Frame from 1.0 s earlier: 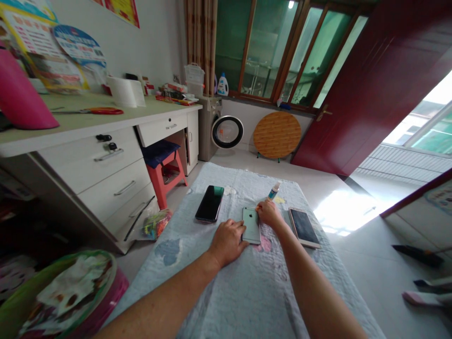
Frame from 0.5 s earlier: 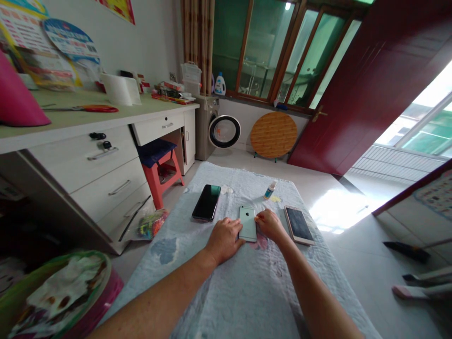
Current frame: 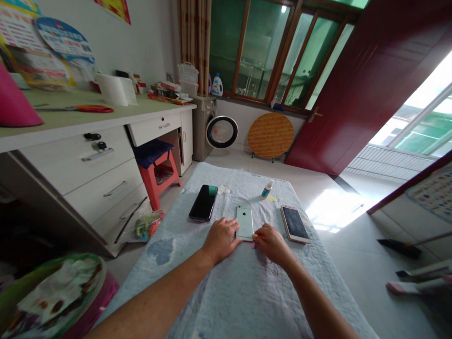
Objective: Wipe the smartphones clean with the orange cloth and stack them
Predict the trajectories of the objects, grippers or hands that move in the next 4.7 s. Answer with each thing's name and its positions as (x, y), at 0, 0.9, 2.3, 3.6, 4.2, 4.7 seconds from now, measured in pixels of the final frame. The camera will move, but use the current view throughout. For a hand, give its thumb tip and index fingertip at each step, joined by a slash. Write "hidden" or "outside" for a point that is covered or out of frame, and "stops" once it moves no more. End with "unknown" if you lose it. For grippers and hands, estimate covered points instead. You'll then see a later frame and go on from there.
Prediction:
orange cloth: (255, 235) (250, 212) hidden hidden hidden hidden
left hand: (242, 242)/(241, 229) (242, 242)/(241, 230) (242, 241)/(239, 226) (239, 240)/(234, 208) (241, 241)/(242, 226) (242, 241)/(242, 226)
right hand: (256, 236)/(254, 242) (252, 211)/(250, 213) (235, 215)/(234, 219) (235, 212)/(234, 215) (236, 205)/(234, 208) (246, 204)/(242, 205)

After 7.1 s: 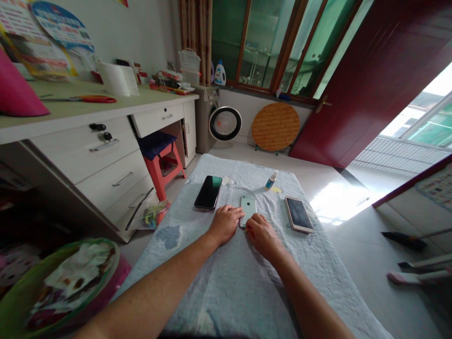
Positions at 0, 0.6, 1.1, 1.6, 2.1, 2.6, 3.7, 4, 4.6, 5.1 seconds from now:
left hand: (238, 219)/(246, 214) (239, 220)/(246, 214) (237, 218)/(246, 214) (233, 217)/(243, 202) (236, 218)/(243, 202) (246, 230)/(245, 210) (247, 229)/(247, 218) stops
right hand: (248, 229)/(245, 231) (246, 229)/(242, 231) (259, 225)/(256, 227) (246, 217)/(241, 221) (240, 225)/(236, 230) (249, 206)/(245, 209) (244, 197)/(241, 202) (253, 199)/(249, 203) (242, 199)/(239, 202) (255, 200)/(252, 204)

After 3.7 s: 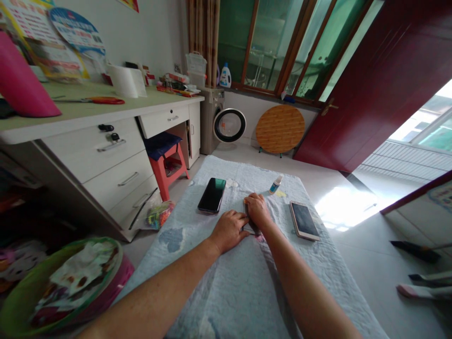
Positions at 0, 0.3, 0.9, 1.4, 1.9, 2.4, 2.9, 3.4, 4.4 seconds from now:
right hand: (248, 201)/(245, 206) (257, 203)/(253, 207) (246, 202)/(243, 206) (259, 204)/(256, 208) (258, 215)/(255, 219) (249, 203)/(247, 208) (248, 214)/(244, 219) (253, 202)/(250, 207) (250, 220)/(248, 227)

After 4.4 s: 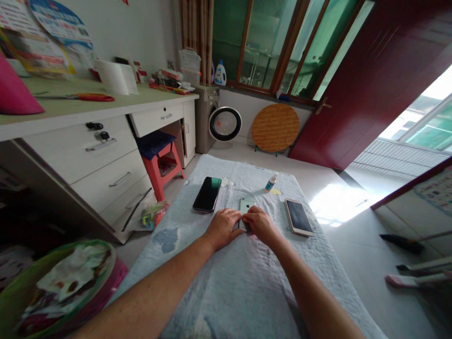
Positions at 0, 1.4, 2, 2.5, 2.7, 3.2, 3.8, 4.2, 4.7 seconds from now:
orange cloth: hidden hidden (251, 223) (247, 219) (246, 218) (242, 214) (250, 217) (261, 215) (266, 217)
right hand: (246, 218)/(243, 225) (242, 226)/(240, 232) (253, 221)/(249, 223) (251, 199)/(247, 201) (245, 198)/(242, 202) (245, 213)/(240, 216) (251, 215)/(246, 217) (261, 211)/(258, 205) (265, 213)/(265, 215)

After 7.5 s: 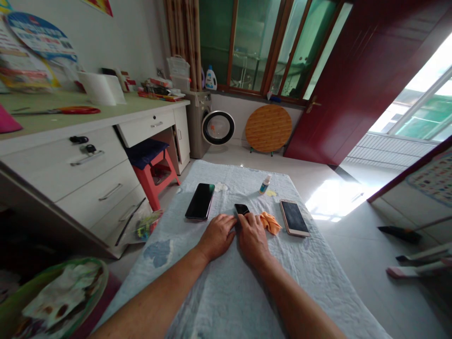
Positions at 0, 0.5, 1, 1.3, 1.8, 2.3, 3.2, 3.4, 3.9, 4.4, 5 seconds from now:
silver iPhone with black screen: (244, 218) (243, 219) (243, 219) (243, 219) (262, 209) (295, 211) (292, 214) (292, 213) (294, 216) stops
orange cloth: (270, 223) (270, 223) (270, 223) (270, 223) (270, 223) (270, 223) (270, 223) (270, 223) (263, 218) stops
left hand: (235, 232)/(241, 222) (236, 231)/(240, 222) (234, 228)/(240, 222) (234, 227)/(239, 227) (233, 228)/(238, 229) (233, 230)/(239, 228) (234, 231)/(239, 229) (234, 231)/(240, 229) (218, 210)/(216, 195) (208, 209)/(197, 195) (207, 209)/(198, 191)
right hand: (243, 227)/(236, 219) (240, 227)/(235, 224) (239, 228)/(245, 217) (240, 226)/(247, 214) (260, 216)/(267, 202) (290, 211)/(300, 205) (287, 214)/(297, 208) (287, 213)/(297, 208) (262, 215)/(260, 209) (262, 217)/(259, 212) (262, 217)/(258, 213)

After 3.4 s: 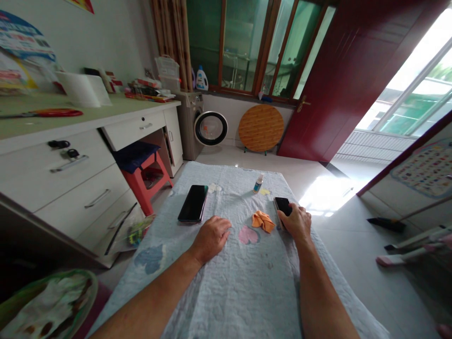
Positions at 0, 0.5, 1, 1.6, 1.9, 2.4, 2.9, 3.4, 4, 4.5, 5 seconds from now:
orange cloth: (263, 221) (256, 217) (257, 217) (257, 218) (256, 220) (257, 218) (256, 216) (242, 215) (239, 241) (238, 218) (237, 210)
large black smartphone: (194, 202) (195, 198) (195, 201) (198, 200) (218, 204) (230, 218) (234, 224) (237, 225) stops
left hand: (229, 231)/(235, 229) (211, 211)/(209, 196) (202, 211)/(190, 197) (201, 210)/(191, 193) (217, 219)/(213, 198) (230, 233)/(227, 213) (240, 251)/(234, 220) (237, 249)/(236, 227) stops
right hand: (281, 210)/(290, 205) (256, 214)/(255, 208) (256, 216)/(253, 211) (256, 216)/(253, 212) (257, 215)/(256, 212) (252, 220)/(257, 214) (255, 212)/(253, 212) (245, 216)/(244, 219) (249, 241)/(238, 246) (244, 220)/(237, 221) (242, 213)/(235, 215)

